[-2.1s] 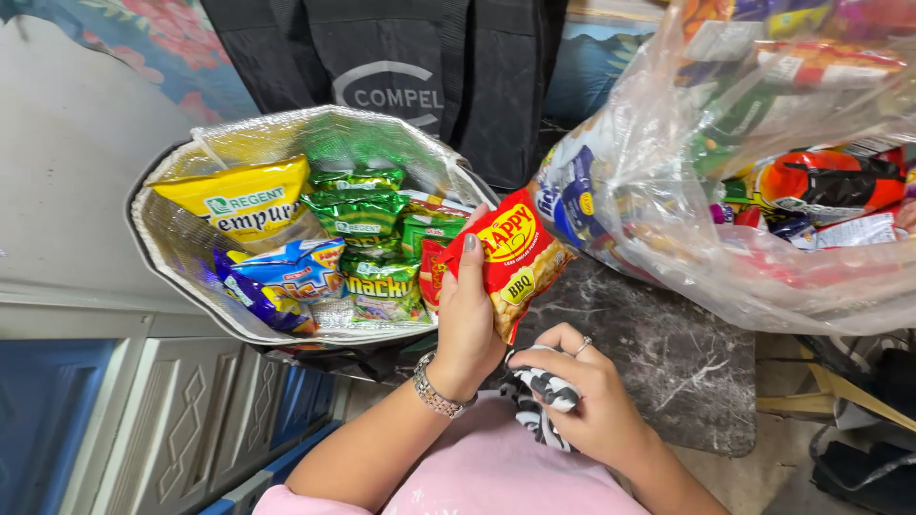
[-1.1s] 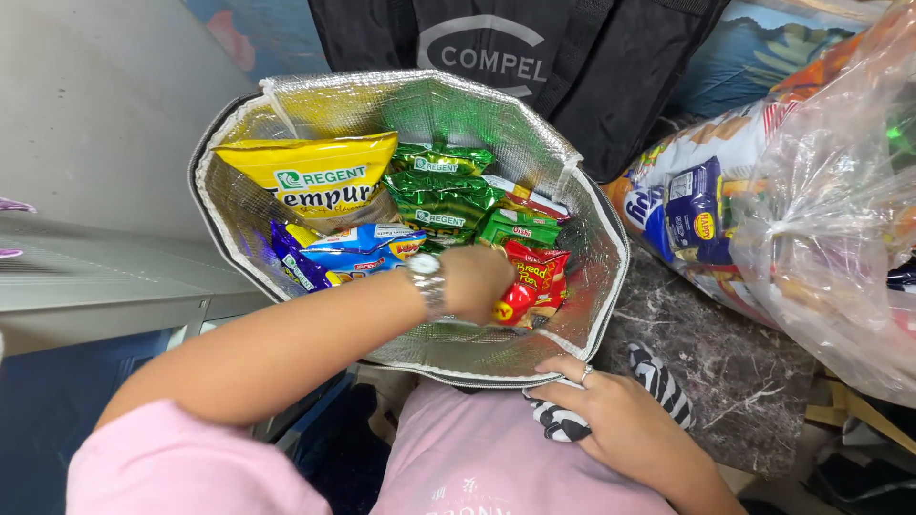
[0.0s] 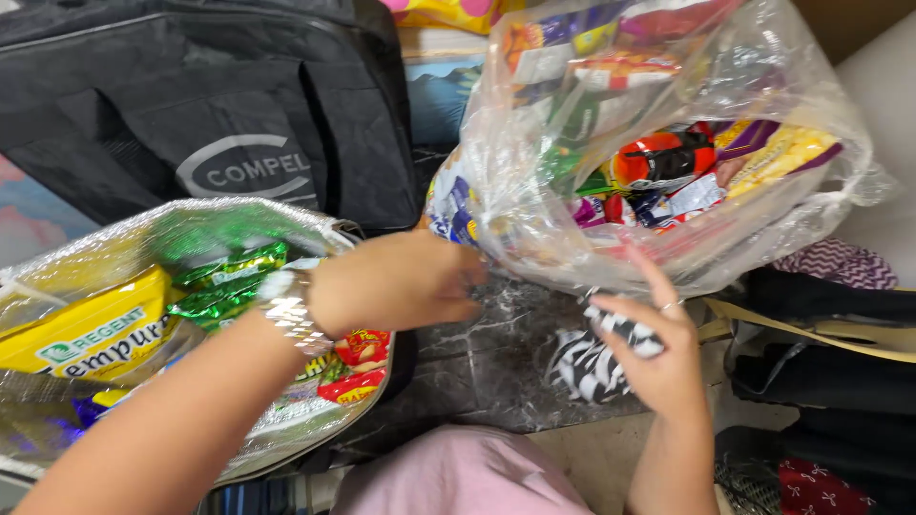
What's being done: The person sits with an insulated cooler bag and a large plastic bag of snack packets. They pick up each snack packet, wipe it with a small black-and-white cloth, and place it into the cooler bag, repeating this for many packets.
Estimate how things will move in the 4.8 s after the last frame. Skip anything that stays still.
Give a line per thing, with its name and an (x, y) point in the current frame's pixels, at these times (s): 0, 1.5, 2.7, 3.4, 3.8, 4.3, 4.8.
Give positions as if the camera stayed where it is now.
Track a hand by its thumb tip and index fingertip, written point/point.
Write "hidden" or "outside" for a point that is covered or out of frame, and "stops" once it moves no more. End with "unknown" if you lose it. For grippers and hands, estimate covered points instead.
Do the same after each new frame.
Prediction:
black-and-white zebra cloth: (604, 352) (631, 381) (605, 388) (595, 388) (611, 396) (598, 408) (619, 380)
red Chippy snack packet: hidden (637, 280) (594, 329) (582, 332) (587, 348) (569, 361) (558, 378)
left hand: (464, 315)/(468, 289) (633, 384)/(665, 374) (582, 371)/(583, 301) (572, 378)/(584, 320) (568, 392)/(584, 321) (532, 382)/(565, 328) (505, 375)/(553, 331)
right hand: (596, 330)/(595, 299) (664, 332)/(651, 315) (587, 364)/(590, 327) (578, 369)/(582, 331) (575, 403)/(577, 369) (571, 397)/(575, 357) (595, 364)/(595, 330)

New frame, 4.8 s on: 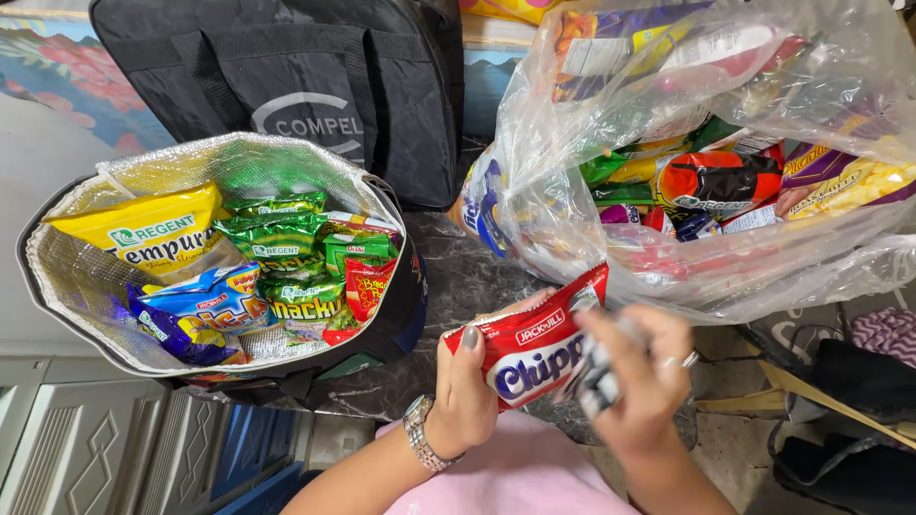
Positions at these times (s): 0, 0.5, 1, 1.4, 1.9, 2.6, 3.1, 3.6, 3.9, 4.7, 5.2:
black-and-white zebra cloth: (597, 372) (588, 330) (541, 384) (541, 388) (576, 367) (616, 404) (620, 356) (534, 360) (537, 355) (548, 372) (599, 402)
red Chippy snack packet: (532, 349) (523, 322) (517, 299) (515, 301) (495, 282) (566, 329) (535, 298) (544, 288) (546, 295) (527, 280) (540, 338)
left hand: (479, 330)/(542, 306) (460, 310)/(487, 300) (444, 281)/(481, 275) (433, 272)/(478, 258) (407, 269)/(455, 248) (433, 342)/(494, 264) (488, 287)/(514, 251) (502, 311)/(515, 262) (499, 308)/(517, 265) (453, 300)/(481, 245) (524, 315)/(537, 294)
right hand: (580, 353)/(583, 315) (567, 342)/(571, 297) (522, 376)/(515, 342) (536, 382)/(528, 347) (559, 371)/(557, 336) (607, 387)/(595, 361) (611, 332)/(616, 307) (533, 348)/(532, 299) (536, 345)/(537, 298) (555, 330)/(546, 310) (572, 389)/(552, 372)

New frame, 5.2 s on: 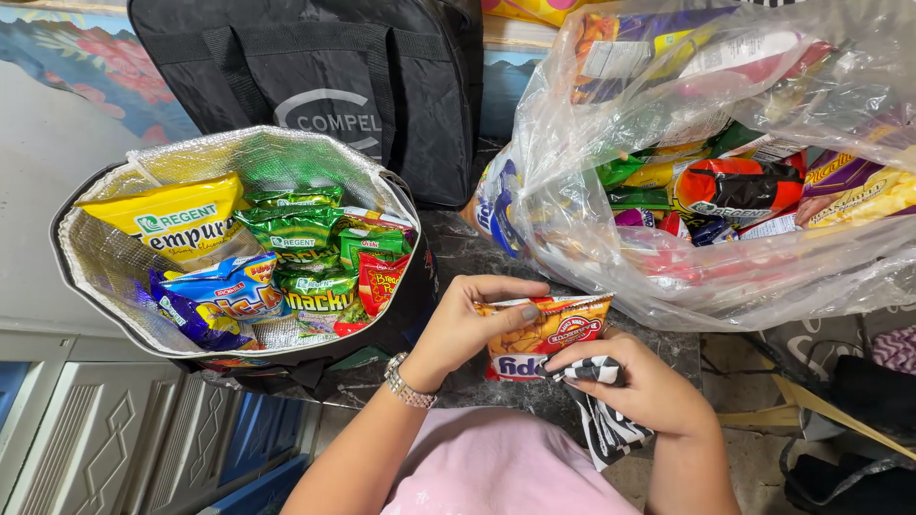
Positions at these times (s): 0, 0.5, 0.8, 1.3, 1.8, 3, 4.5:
black-and-white zebra cloth: (601, 401) (564, 330) (556, 335) (548, 354) (579, 341) (575, 370) (569, 344)
red Chippy snack packet: (544, 335) (550, 298) (553, 292) (556, 307) (559, 308) (522, 290) (535, 307)
left hand: (528, 311)/(543, 291) (513, 285)/(543, 258) (494, 282)/(544, 253) (491, 283)/(553, 278) (504, 279)/(564, 274) (479, 284)/(502, 236) (475, 289)/(534, 277)
right hand: (575, 387)/(555, 369) (554, 337)/(555, 292) (543, 345)/(540, 295) (555, 349)/(545, 298) (576, 338)/(570, 282) (590, 327)/(589, 304) (569, 335)/(563, 282)

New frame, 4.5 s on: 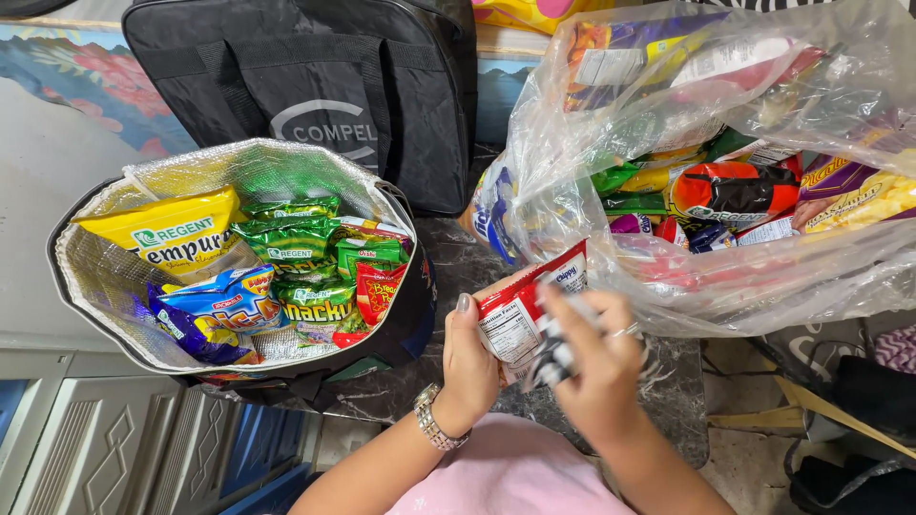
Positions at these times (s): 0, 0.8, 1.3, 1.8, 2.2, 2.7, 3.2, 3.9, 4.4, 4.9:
black-and-white zebra cloth: (561, 346) (558, 294) (531, 322) (573, 347) (545, 304) (533, 334) (464, 396) (405, 363) (423, 363) (413, 360)
red Chippy snack packet: (527, 309) (506, 279) (467, 265) (527, 290) (528, 272) (465, 270) (303, 342) (230, 242) (304, 283) (269, 314)
left hand: (467, 293)/(526, 280) (436, 265)/(483, 247) (393, 274)/(435, 239) (455, 250)/(495, 228) (480, 293)/(494, 231) (378, 262)/(422, 231) (210, 326)/(281, 314) (277, 276)/(277, 242) (359, 310)/(360, 305) (322, 320)/(344, 308)
right hand: (562, 336)/(554, 283) (541, 300)/(552, 251) (538, 293)/(530, 267) (562, 338)/(545, 314) (541, 303)/(533, 257) (529, 326)/(526, 297) (472, 343)/(449, 330) (397, 373)/(359, 361) (406, 394)/(381, 385) (387, 390)/(366, 379)

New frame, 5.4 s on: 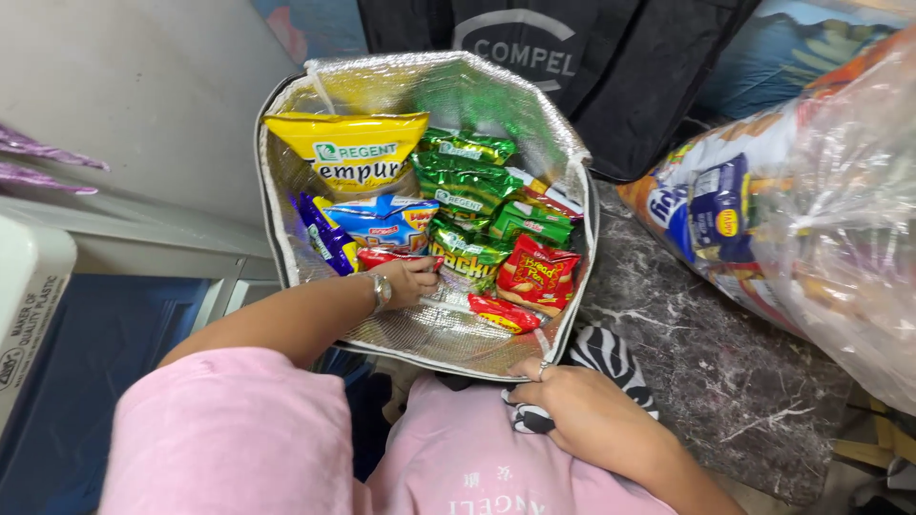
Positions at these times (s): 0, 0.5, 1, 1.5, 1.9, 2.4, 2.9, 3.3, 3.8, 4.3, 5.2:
black-and-white zebra cloth: (575, 386) (637, 416) (751, 468) (784, 488) outside (849, 481) (851, 471) (843, 453) (828, 460) outside (854, 462)
red Chippy snack packet: (394, 260) (415, 313) stops
green Oishi Bread Pan snack packet: hidden hidden hidden outside outside (853, 348) (899, 397) outside (825, 394) (825, 435) outside
left hand: (402, 300)/(408, 301) (687, 192)/(708, 166) (876, 209)/(885, 183) (910, 223)/outside outside (904, 487)/outside (899, 400)/(895, 335) outside (880, 358)/(854, 345) (826, 362)/(829, 315) (890, 419)/outside
right hand: (556, 420)/(512, 399) (630, 441)/(596, 404) (746, 505)/(716, 448) (776, 488)/(765, 447) outside (873, 451)/(868, 431) (848, 440)/(864, 422) (869, 398)/(887, 374) (821, 439)/(832, 428) outside/(891, 488) (833, 431)/(882, 415)

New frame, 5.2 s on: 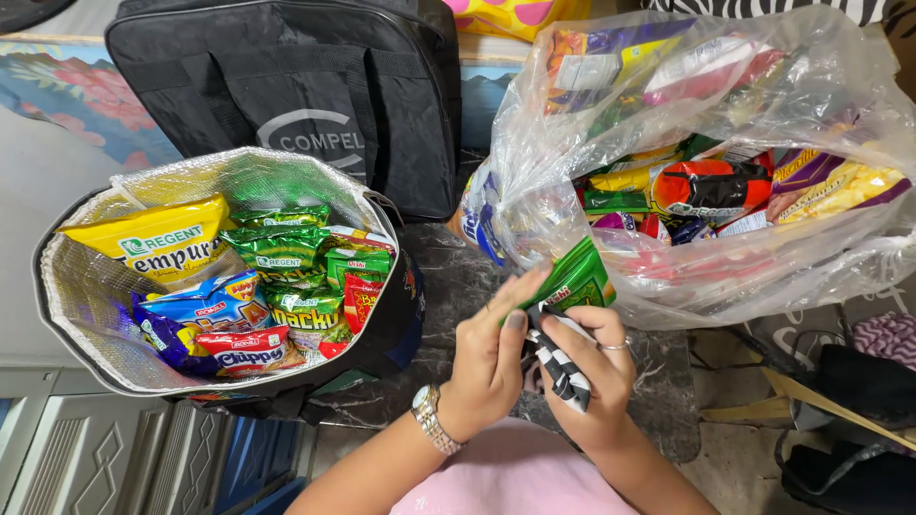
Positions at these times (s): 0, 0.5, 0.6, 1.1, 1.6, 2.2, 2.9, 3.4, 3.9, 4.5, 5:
black-and-white zebra cloth: (558, 360) (571, 311) (551, 322) (507, 375) (565, 329) (601, 362) (533, 395) (530, 343) (535, 343) (557, 343) (583, 339)
green Oishi Bread Pan snack packet: (570, 289) (528, 306) (524, 306) (520, 297) (508, 293) (473, 280) (491, 261) (500, 266) (474, 264) (458, 263) (455, 259)
left hand: (515, 309)/(539, 272) (482, 321)/(523, 281) (479, 318)/(520, 282) (450, 290)/(492, 267) (436, 284)/(481, 274) (372, 274)/(416, 252) (474, 307)/(475, 252) (466, 282)/(489, 262) (431, 268)/(456, 245) (407, 266)/(451, 238) (416, 271)/(433, 239)
right hand: (549, 343)/(556, 316) (554, 318)/(560, 271) (541, 327)/(550, 277) (517, 352)/(505, 323) (542, 331)/(555, 298) (621, 333)/(613, 282) (547, 346)/(543, 317) (513, 344)/(515, 297) (523, 338)/(528, 307) (537, 355)/(531, 323) (572, 324)/(581, 289)

